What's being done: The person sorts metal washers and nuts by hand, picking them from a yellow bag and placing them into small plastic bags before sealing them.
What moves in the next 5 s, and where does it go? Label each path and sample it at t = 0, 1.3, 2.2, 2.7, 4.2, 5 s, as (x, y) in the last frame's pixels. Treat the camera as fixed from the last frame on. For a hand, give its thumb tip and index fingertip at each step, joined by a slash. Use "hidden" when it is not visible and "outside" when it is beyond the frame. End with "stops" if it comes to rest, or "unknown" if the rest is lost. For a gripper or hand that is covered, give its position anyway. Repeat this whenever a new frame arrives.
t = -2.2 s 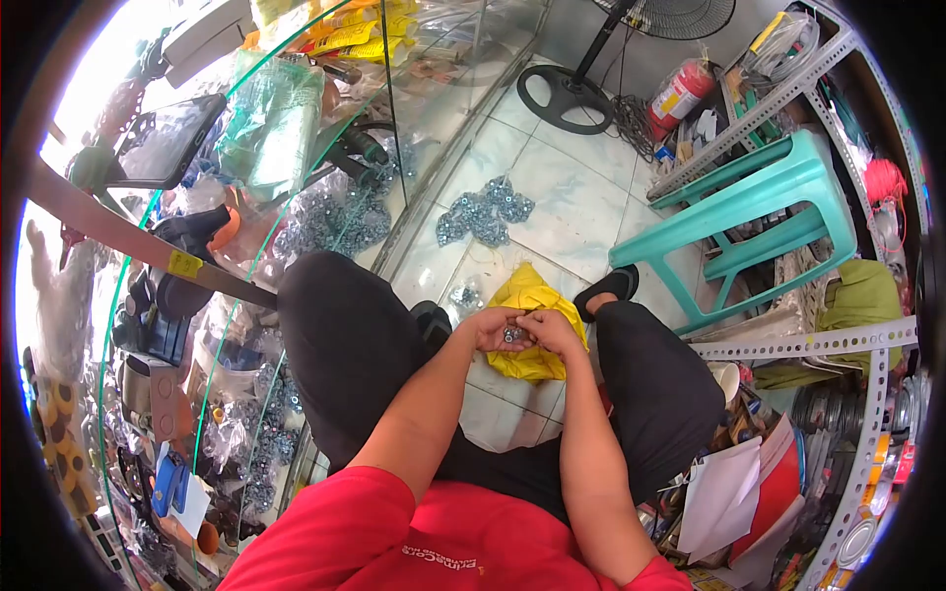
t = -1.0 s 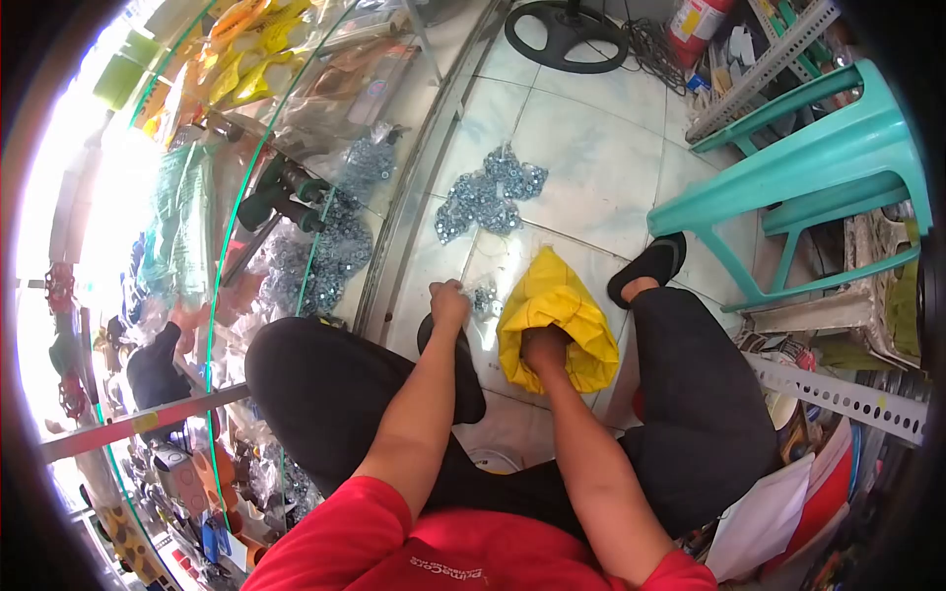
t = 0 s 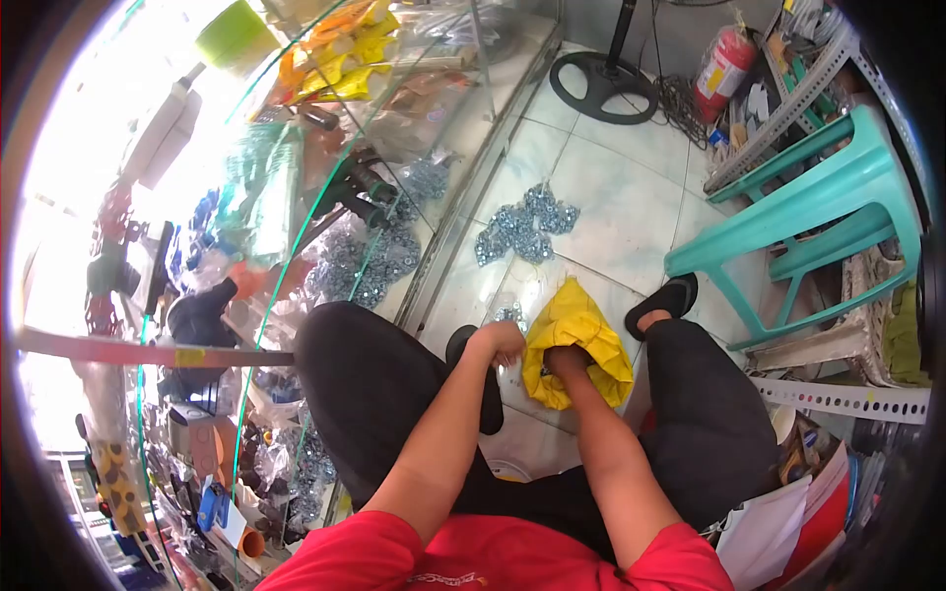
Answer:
handful of metal nuts: hidden (560, 371) (565, 382) (560, 372) (548, 344) (560, 375)
left hand: (520, 348)/(514, 358) (560, 350)/(568, 360) (506, 303)/(506, 301) (509, 301)/(507, 309) (553, 325)/(567, 333) (512, 302)/(515, 304)
right hand: (545, 343)/(552, 331) (559, 357)/(557, 364) (556, 367)/(552, 371) (561, 356)/(554, 360) (559, 343)/(559, 350) (555, 370)/(551, 375)

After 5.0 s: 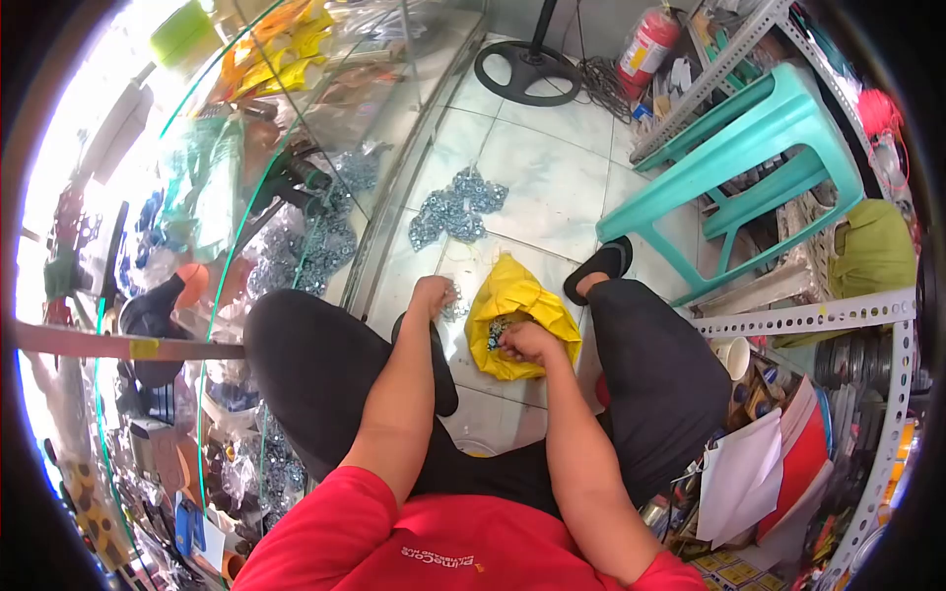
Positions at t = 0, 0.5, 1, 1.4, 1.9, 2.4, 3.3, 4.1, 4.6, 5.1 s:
handful of metal nuts: (507, 343) (503, 330) (501, 309) (497, 311) (502, 310) (500, 306) hidden hidden hidden hidden
left hand: (450, 281)/(454, 283) (456, 264)/(467, 279) (502, 285)/(515, 299) (504, 287)/(515, 297) (502, 288)/(518, 295) (501, 289)/(517, 294) (443, 290)/(443, 296) (496, 311)/(495, 334) (500, 298)/(512, 311) (505, 303)/(512, 312)
right hand: (502, 339)/(498, 345) (502, 319)/(496, 322) (502, 308)/(492, 303) (500, 305)/(492, 299) (513, 299)/(502, 290) (519, 294)/(510, 289) (509, 326)/(511, 323) (494, 324)/(496, 317) (510, 312)/(498, 313) (505, 315)/(499, 314)

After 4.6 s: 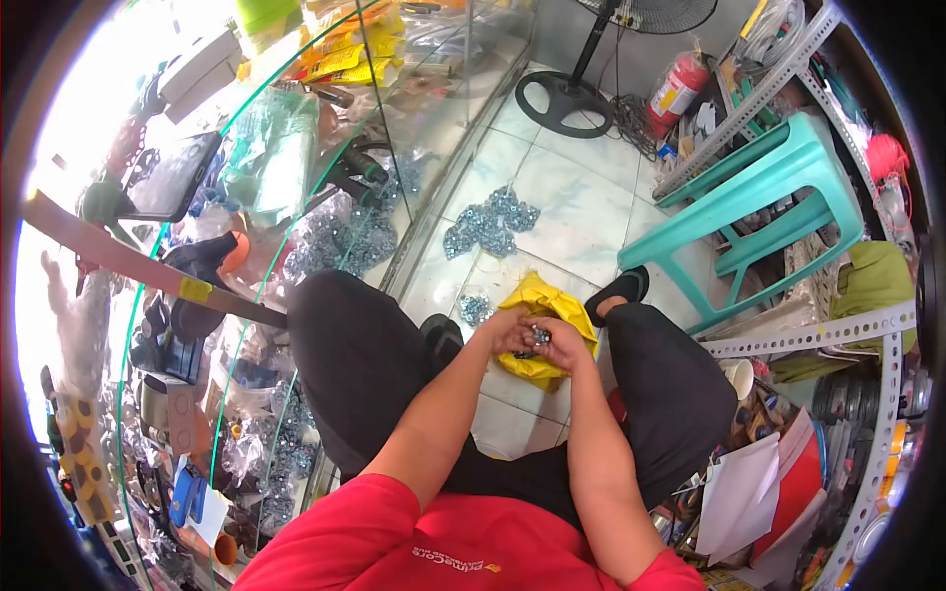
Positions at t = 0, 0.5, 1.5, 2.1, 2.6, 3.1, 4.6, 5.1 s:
yellow plastic bag: (544, 322) (544, 322) (544, 322) (544, 322) (544, 322) (564, 326) stops
left hand: (529, 309)/(539, 322) (535, 313)/(541, 322) (506, 295)/(508, 305) (479, 296)/(480, 298) (492, 305)/(493, 312) (543, 291)/(543, 279) (544, 305)/(562, 310) (539, 302)/(558, 306)
right hand: (539, 321)/(527, 321) (536, 323)/(529, 322) (550, 317)/(543, 318) (523, 336)/(524, 326) (514, 336)/(515, 326) (560, 314)/(558, 312) (571, 312)/(563, 311) (541, 327)/(548, 325)

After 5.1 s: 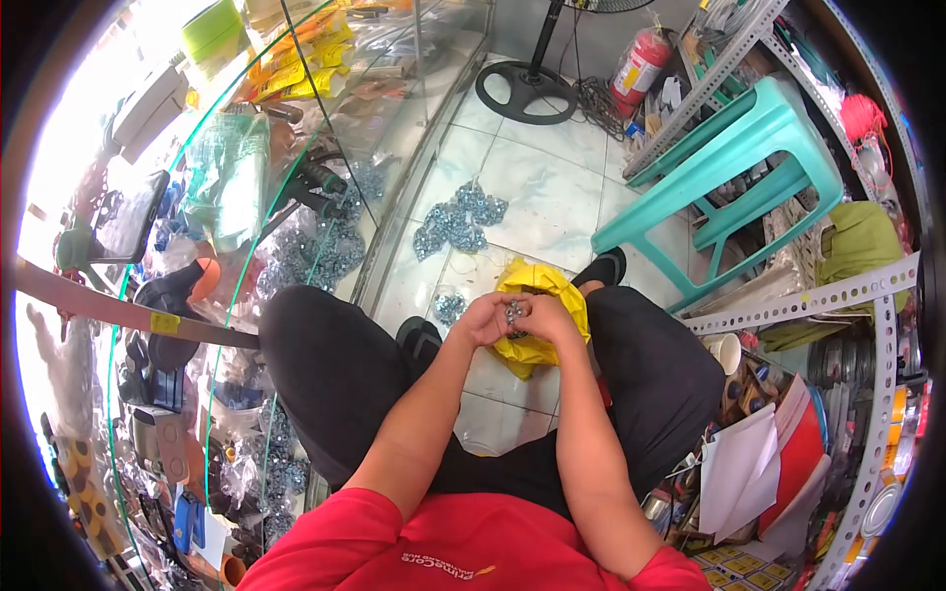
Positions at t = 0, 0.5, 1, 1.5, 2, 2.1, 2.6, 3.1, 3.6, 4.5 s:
left hand: (511, 295)/(530, 298) (448, 274)/(454, 273) (460, 288)/(460, 289) (531, 317)/(530, 334) (517, 296)/(525, 308) (512, 297)/(523, 305) (516, 296)/(525, 301) (530, 308)/(532, 308) (533, 289)/(542, 287) (540, 305)/(550, 304)
right hand: (514, 321)/(521, 318) (522, 326)/(519, 326) (515, 317)/(535, 293) (513, 313)/(521, 295) (529, 298)/(519, 303) (524, 301)/(515, 306) (530, 293)/(522, 295) (535, 308)/(527, 309) (543, 302)/(534, 294) (544, 305)/(540, 305)

